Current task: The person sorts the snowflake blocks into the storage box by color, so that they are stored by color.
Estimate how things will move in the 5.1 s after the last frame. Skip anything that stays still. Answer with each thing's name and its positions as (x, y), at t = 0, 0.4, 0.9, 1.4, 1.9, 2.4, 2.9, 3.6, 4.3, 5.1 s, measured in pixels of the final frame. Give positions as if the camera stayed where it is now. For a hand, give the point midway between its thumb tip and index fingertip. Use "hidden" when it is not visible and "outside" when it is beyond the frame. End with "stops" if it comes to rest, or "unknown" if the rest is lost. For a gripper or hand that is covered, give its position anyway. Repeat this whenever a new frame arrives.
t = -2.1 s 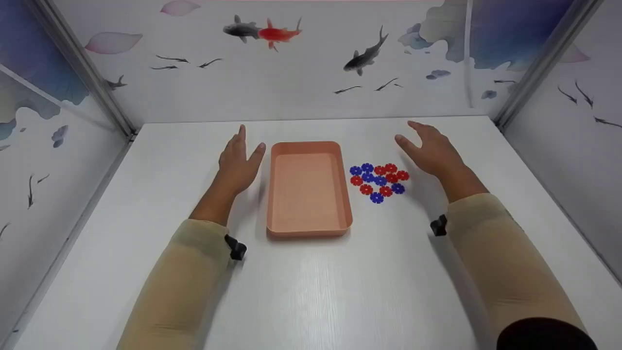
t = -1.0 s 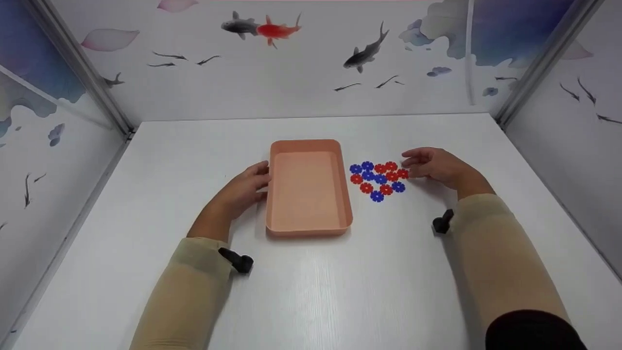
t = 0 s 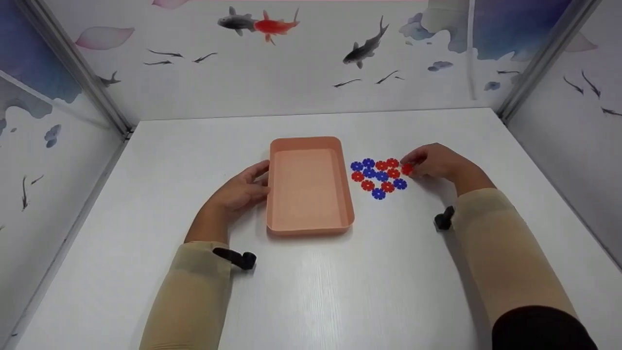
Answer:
red snowflake block: (407, 169) (406, 167) (377, 153) (329, 142) (293, 135) (285, 151) (287, 157) stops
right hand: (410, 170) (410, 166) (381, 148) (335, 137) (301, 131) (294, 143) (298, 149) (292, 144) (317, 121) (386, 137)

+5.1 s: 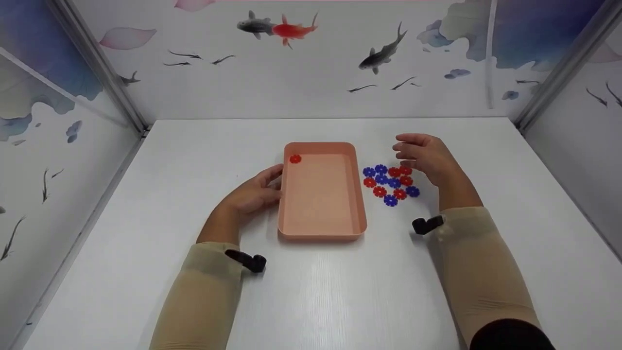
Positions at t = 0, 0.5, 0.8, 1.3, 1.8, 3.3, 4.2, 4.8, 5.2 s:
red snowflake block: (405, 170) (405, 170) (405, 170) (405, 169) (407, 169) (377, 151) (318, 139) (309, 153) (310, 159)
right hand: (400, 144) (412, 154) (411, 165) (410, 168) (411, 169) (383, 146) (324, 133) (315, 146) (319, 153)

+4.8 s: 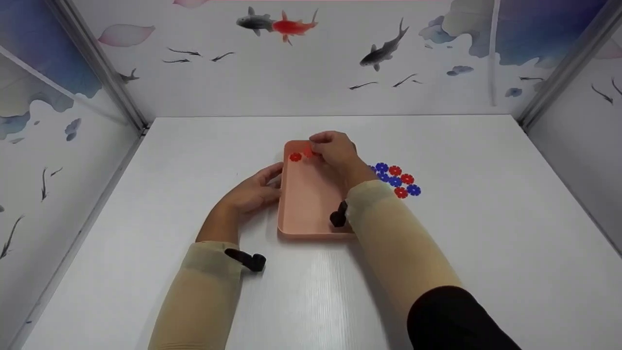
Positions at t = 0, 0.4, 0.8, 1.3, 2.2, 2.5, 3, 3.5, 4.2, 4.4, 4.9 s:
right hand: (316, 144) (320, 150) (321, 150) (317, 148) (352, 128) (393, 134) (412, 148) (412, 169) (412, 172) stops

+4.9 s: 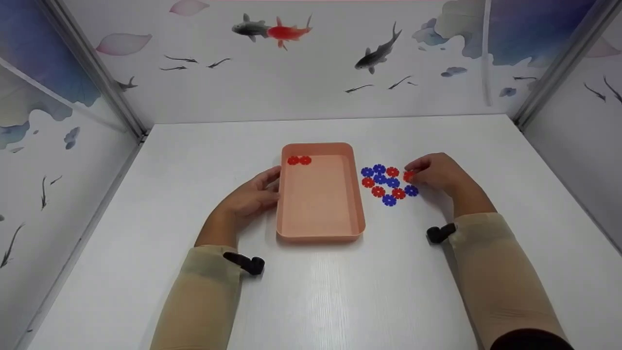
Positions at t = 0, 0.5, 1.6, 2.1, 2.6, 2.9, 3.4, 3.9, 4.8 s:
red snowflake block: (409, 176) (392, 163) (317, 144) (312, 151) (316, 157) stops
right hand: (412, 178) (395, 160) (324, 138) (321, 143) (325, 150) (327, 151) (328, 147) (326, 130) (391, 140)

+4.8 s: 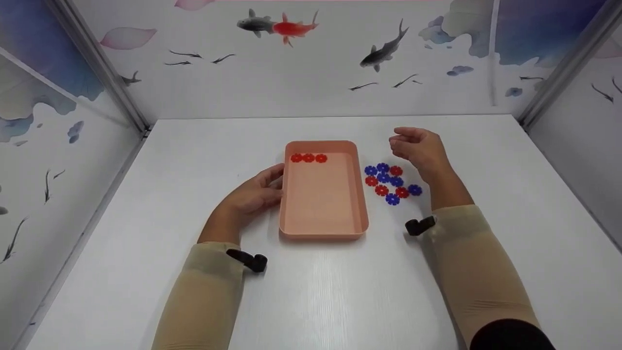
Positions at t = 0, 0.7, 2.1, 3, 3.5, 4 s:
red snowflake block: (396, 171) (395, 171) (402, 165) (373, 148) (338, 140) (333, 147)
right hand: (396, 139) (399, 165) (405, 159) (381, 139) (347, 133) (338, 138)

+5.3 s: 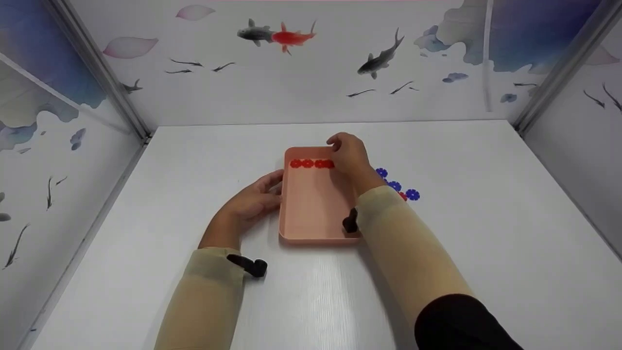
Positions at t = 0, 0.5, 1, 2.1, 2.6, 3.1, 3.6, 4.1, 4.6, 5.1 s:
right hand: (334, 150) (332, 144) (367, 148) (404, 190) (402, 196) stops

